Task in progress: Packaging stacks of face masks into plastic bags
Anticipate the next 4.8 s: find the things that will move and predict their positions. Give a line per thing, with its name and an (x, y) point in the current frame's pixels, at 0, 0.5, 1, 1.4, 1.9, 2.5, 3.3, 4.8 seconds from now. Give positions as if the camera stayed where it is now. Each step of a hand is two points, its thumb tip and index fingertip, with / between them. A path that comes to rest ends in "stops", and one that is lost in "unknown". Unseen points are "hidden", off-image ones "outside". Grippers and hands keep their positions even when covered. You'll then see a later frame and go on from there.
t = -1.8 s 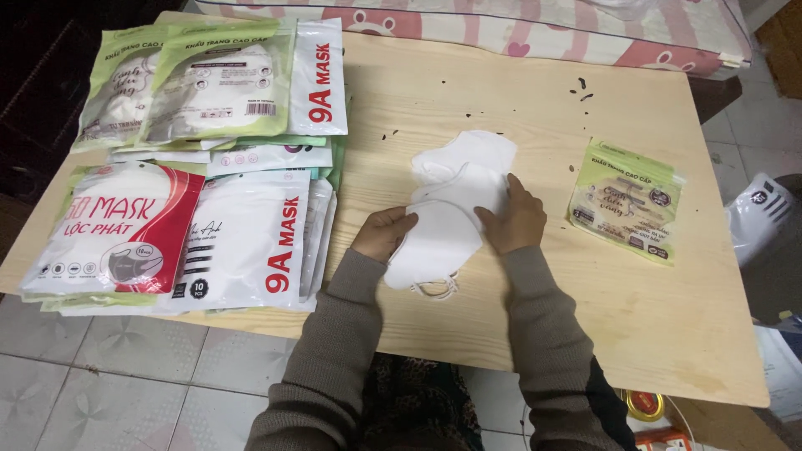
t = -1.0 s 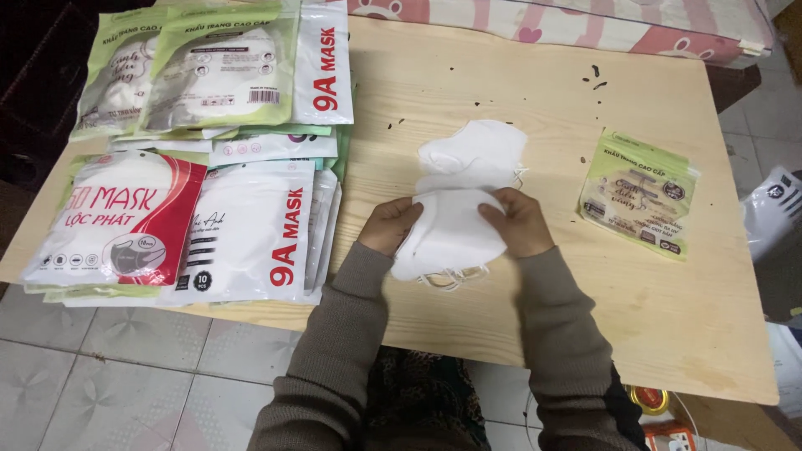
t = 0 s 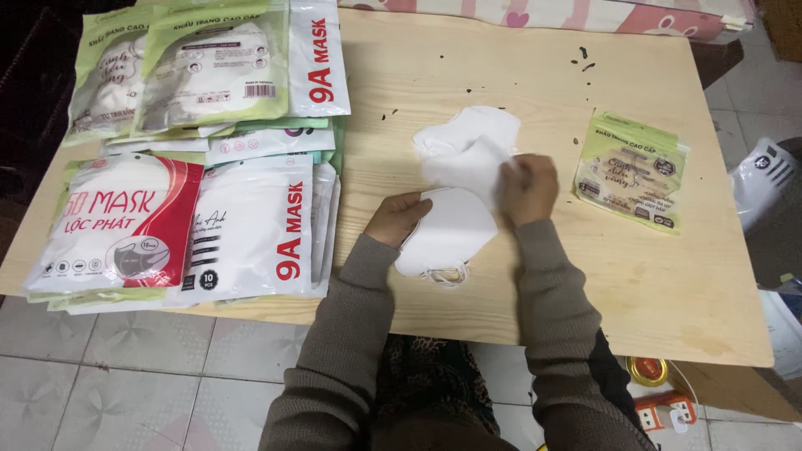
white folded face mask: (469, 165) (456, 218) hidden hidden hidden hidden hidden hidden
white folded face mask: (469, 130) (469, 130) (469, 135) (475, 136) (467, 193) (448, 215) hidden hidden
white folded face mask: hidden hidden hidden hidden (456, 147) (456, 147) (455, 149) (443, 212)
left hand: (430, 200)/(439, 197) (430, 195)/(440, 194) (435, 198)/(441, 197) (436, 197)/(443, 195) (425, 188)/(433, 189) (418, 182)/(427, 195) (429, 190)/(435, 189) (426, 185)/(429, 185)
right hand: (509, 165)/(516, 162) (474, 197)/(477, 188) (489, 150)/(506, 142) (511, 137)/(517, 134) (505, 183)/(509, 163) (476, 204)/(481, 189) (491, 153)/(511, 139) (478, 150)/(482, 143)

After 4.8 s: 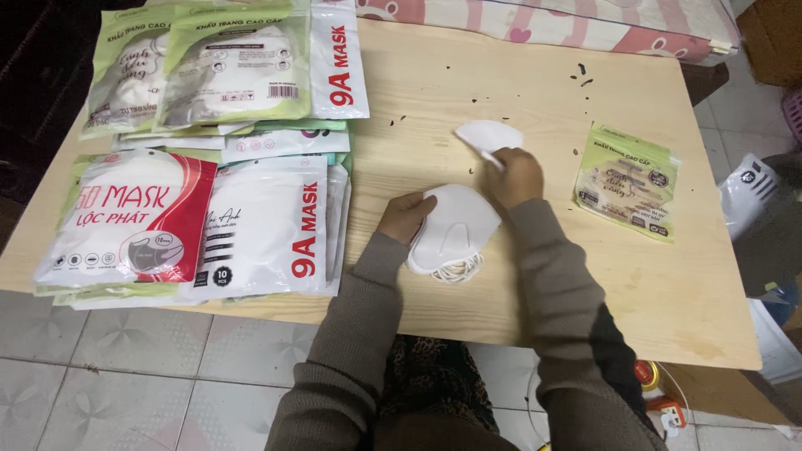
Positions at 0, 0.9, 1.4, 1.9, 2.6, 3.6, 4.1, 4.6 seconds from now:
stack of white face masks: (451, 231) (436, 207) (430, 216) (454, 188) (462, 199) (465, 224) (467, 213) (465, 203)
left hand: (435, 198)/(437, 198) (411, 189)/(400, 174) (416, 189)/(414, 175) (423, 177)/(426, 179) (419, 183)/(433, 184) (450, 168)/(468, 184) (455, 208)/(455, 190) (437, 172)/(426, 156)
right hand: (487, 165)/(491, 158) (456, 246)/(465, 183) (457, 213)/(465, 185) (463, 227)/(475, 193) (472, 221)/(492, 184) (481, 204)/(482, 193) (500, 202)/(531, 156) (477, 209)/(494, 196)

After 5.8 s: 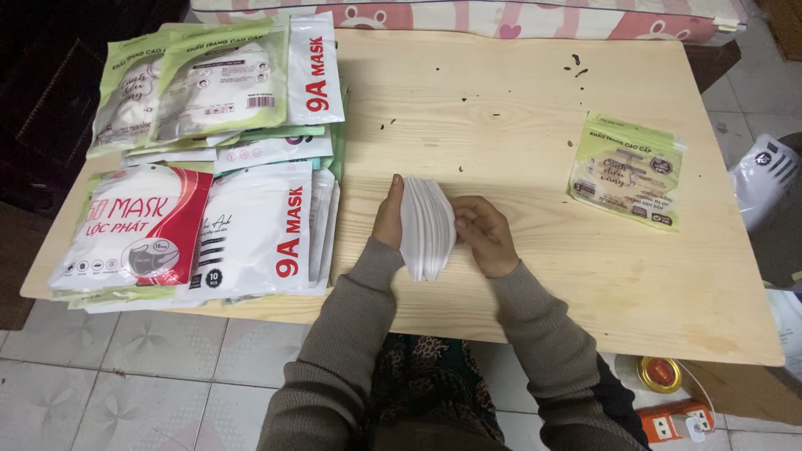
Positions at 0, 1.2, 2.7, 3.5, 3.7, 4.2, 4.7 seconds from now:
right hand: (458, 217)/(449, 202) (449, 230)/(446, 216) (455, 221)/(452, 193) (458, 215)/(447, 195) (449, 227)/(445, 201) (458, 217)/(445, 198) (452, 223)/(446, 199)

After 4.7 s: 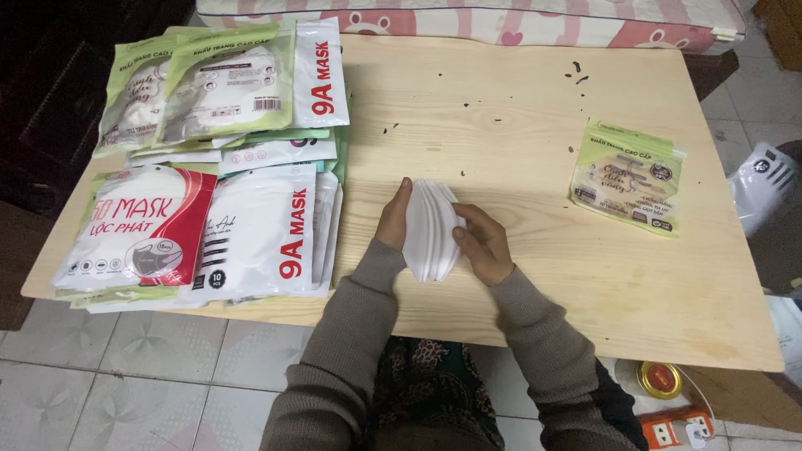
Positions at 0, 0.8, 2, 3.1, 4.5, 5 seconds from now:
stack of white face masks: (431, 229) (433, 228) (448, 181) (465, 191) (483, 235) (599, 270)
green and clear plastic mask bag: (627, 178) (627, 178) (627, 178) (627, 178) (443, 210) (429, 205)
left hand: (411, 177)/(417, 182) (412, 178)/(416, 181) (447, 214)/(435, 215) (446, 217)/(454, 201) (472, 282)/(468, 258) (405, 259)/(407, 244)
right hand: (457, 227)/(450, 203) (456, 224)/(456, 193) (476, 201)/(488, 179) (478, 213)/(488, 197) (480, 254)/(491, 238) (602, 284)/(614, 263)

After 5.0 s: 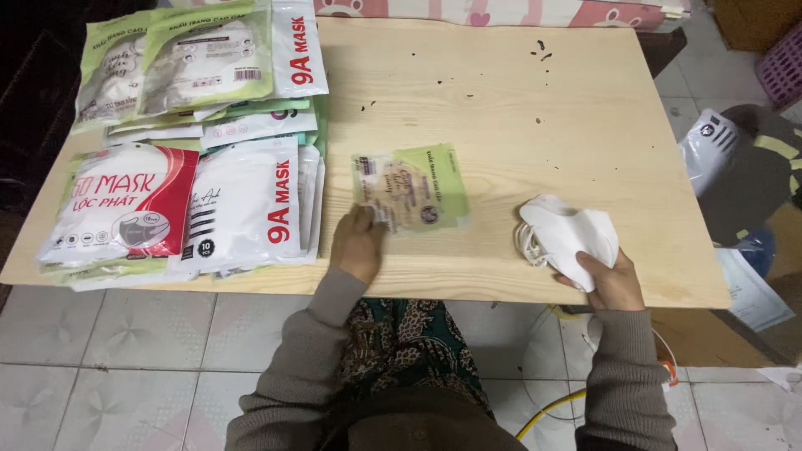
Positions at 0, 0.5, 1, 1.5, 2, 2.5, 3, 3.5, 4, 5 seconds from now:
stack of white face masks: (570, 241) (563, 227) (552, 223) (531, 229) (530, 234) (450, 309) (444, 321) (484, 306) (493, 253) (439, 263)
green and clear plastic mask bag: (409, 189) (406, 185) (393, 196) (397, 198) (394, 197) (412, 218) (436, 236) (431, 223) (432, 222) (453, 263)
left hand: (387, 240)/(388, 227) (461, 197)/(439, 165) (417, 244)/(417, 229) (423, 244)/(418, 228) (419, 243)/(419, 222) (431, 251)/(437, 244) (436, 260)/(434, 253) (433, 247)/(437, 220) (457, 256)/(457, 232) (482, 277)/(472, 231)
right hand: (573, 253)/(583, 233) (563, 245)/(578, 224) (554, 251)/(562, 222) (534, 256)/(525, 242) (532, 261)/(523, 246) (472, 297)/(454, 249) (461, 304)/(428, 271) (510, 301)/(496, 269) (493, 265)/(501, 234) (471, 295)/(465, 269)

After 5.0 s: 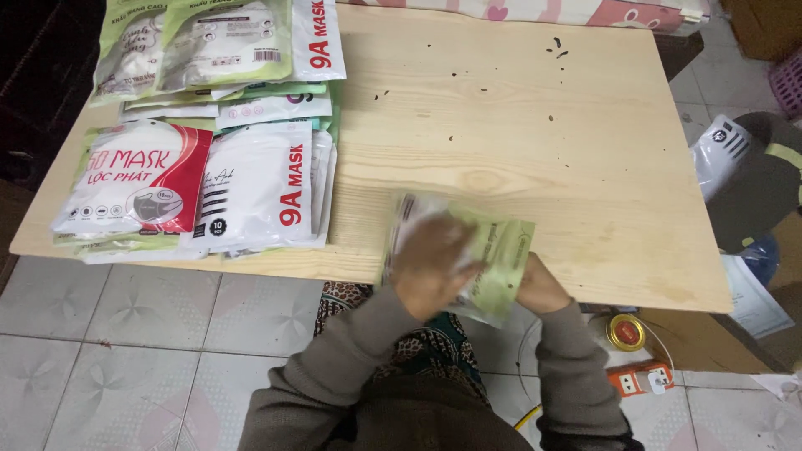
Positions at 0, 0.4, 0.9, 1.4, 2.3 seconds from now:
stack of white face masks: (445, 254) (442, 297) (449, 292) (482, 269) (247, 186)
green and clear plastic mask bag: (459, 256) (450, 286) (457, 278) (485, 255) (248, 178)
left hand: (489, 270)/(481, 223) (455, 257)/(454, 256) (430, 244)/(419, 215) (418, 282)/(413, 252) (183, 314)/(125, 310)
right hand: (475, 289)/(470, 263) (500, 257)/(494, 250) (493, 252)/(512, 220) (542, 229)/(550, 213) (274, 159)/(279, 153)

